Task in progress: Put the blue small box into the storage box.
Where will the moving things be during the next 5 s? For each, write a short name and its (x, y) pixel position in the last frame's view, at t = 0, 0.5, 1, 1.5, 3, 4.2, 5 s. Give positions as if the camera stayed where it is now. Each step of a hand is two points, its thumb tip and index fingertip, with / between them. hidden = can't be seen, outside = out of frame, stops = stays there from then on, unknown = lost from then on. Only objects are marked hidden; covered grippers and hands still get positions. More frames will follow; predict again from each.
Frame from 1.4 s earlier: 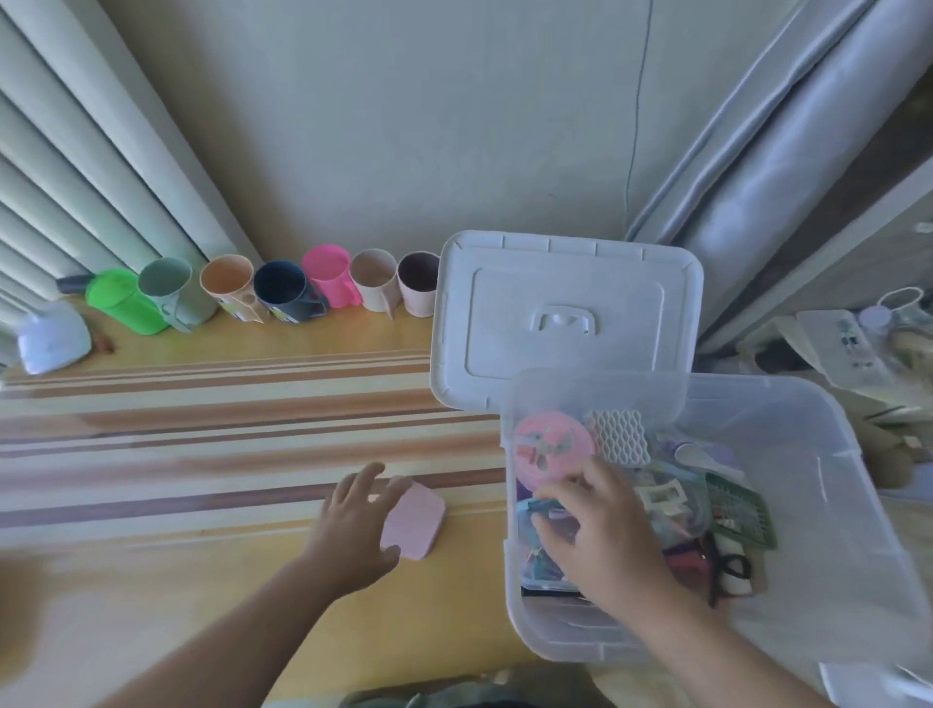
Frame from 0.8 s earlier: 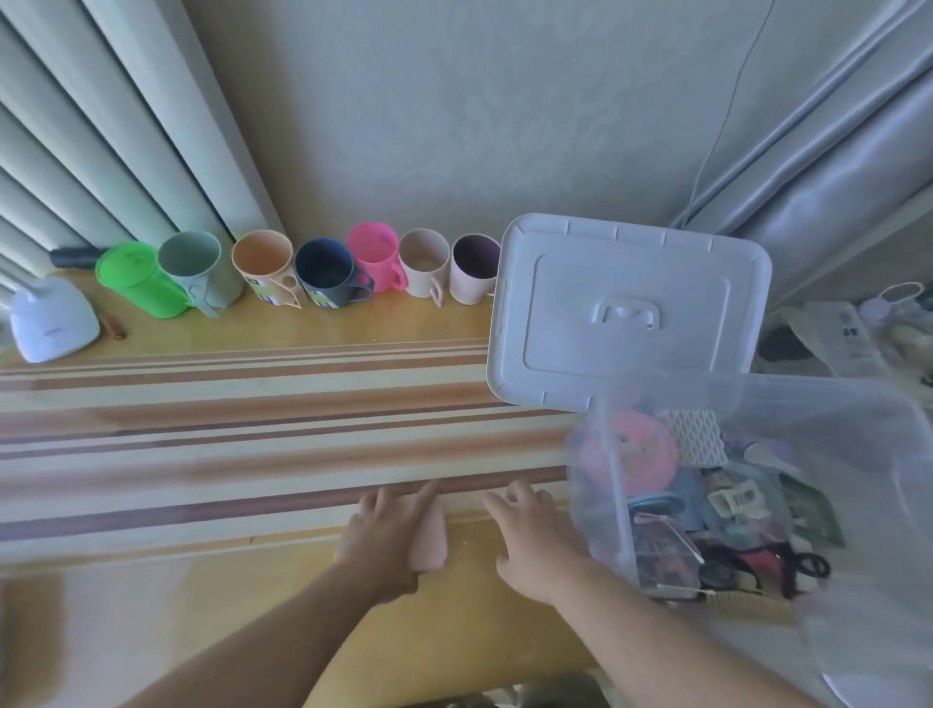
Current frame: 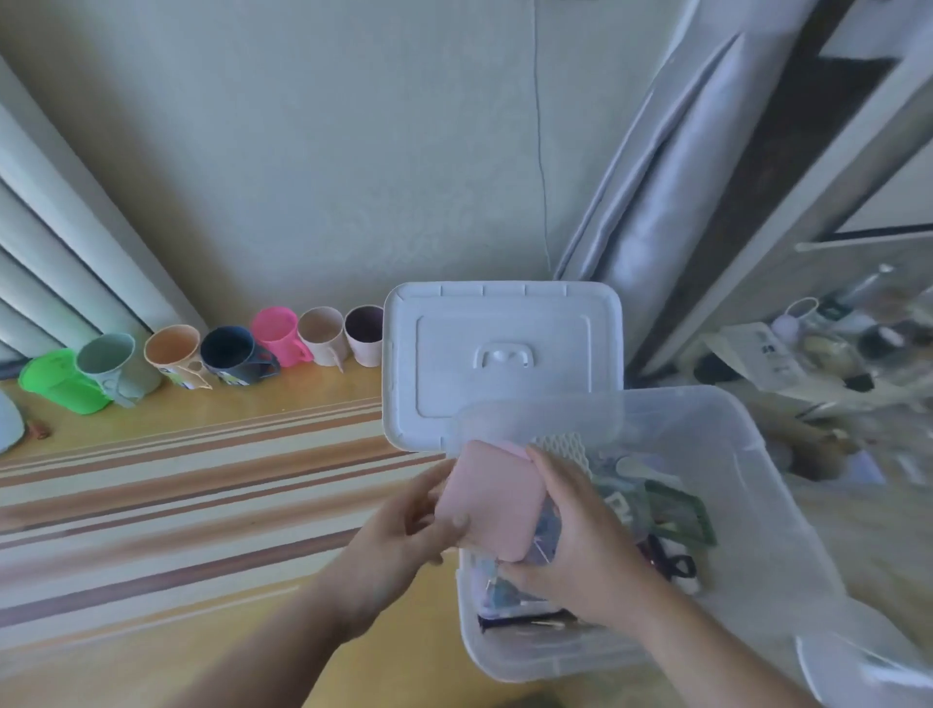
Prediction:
small pink box: (493, 499) (671, 501) (642, 462) (660, 451) stops
small blue box with yellow valve: hidden hidden hidden outside outside (728, 586) (649, 451)
left hand: (471, 522)/(468, 464) (593, 587)/(603, 549) (485, 614)/(506, 600) (227, 596)/(229, 550) (19, 665)/(40, 573) (597, 573)/(583, 507) (565, 480)/(546, 429)
right hand: (496, 563)/(520, 445) (698, 551)/(693, 476) (679, 488)/(662, 430) (438, 521)/(410, 487) (169, 648)/(118, 540) (686, 616)/(678, 502) (633, 474)/(633, 421)

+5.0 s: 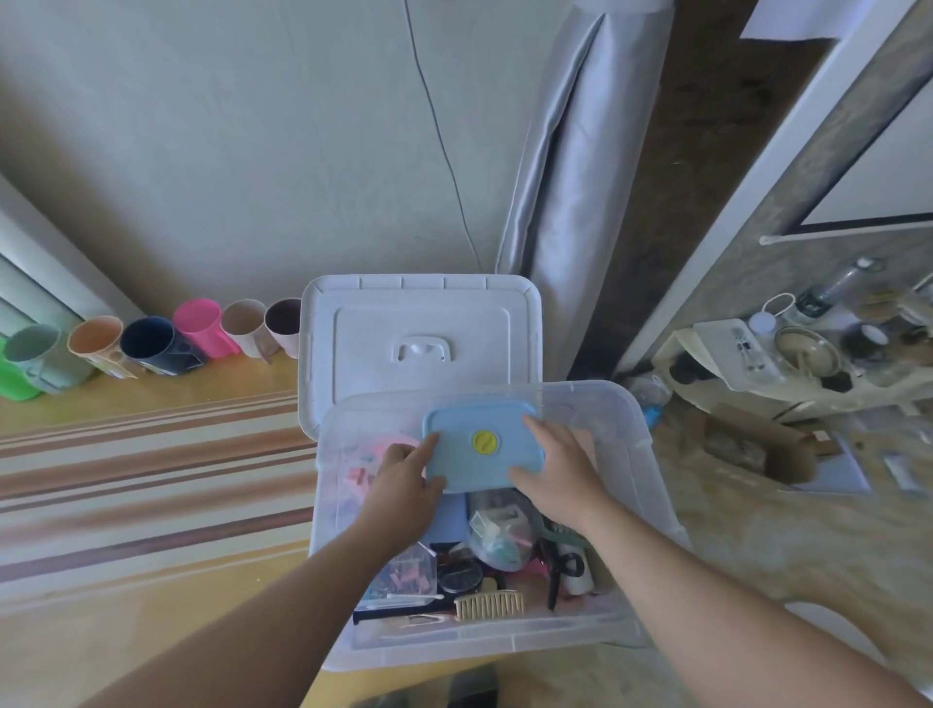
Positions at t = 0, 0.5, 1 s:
left hand: (440, 474)/(429, 422) (475, 470)/(452, 421) (465, 475)/(443, 432)

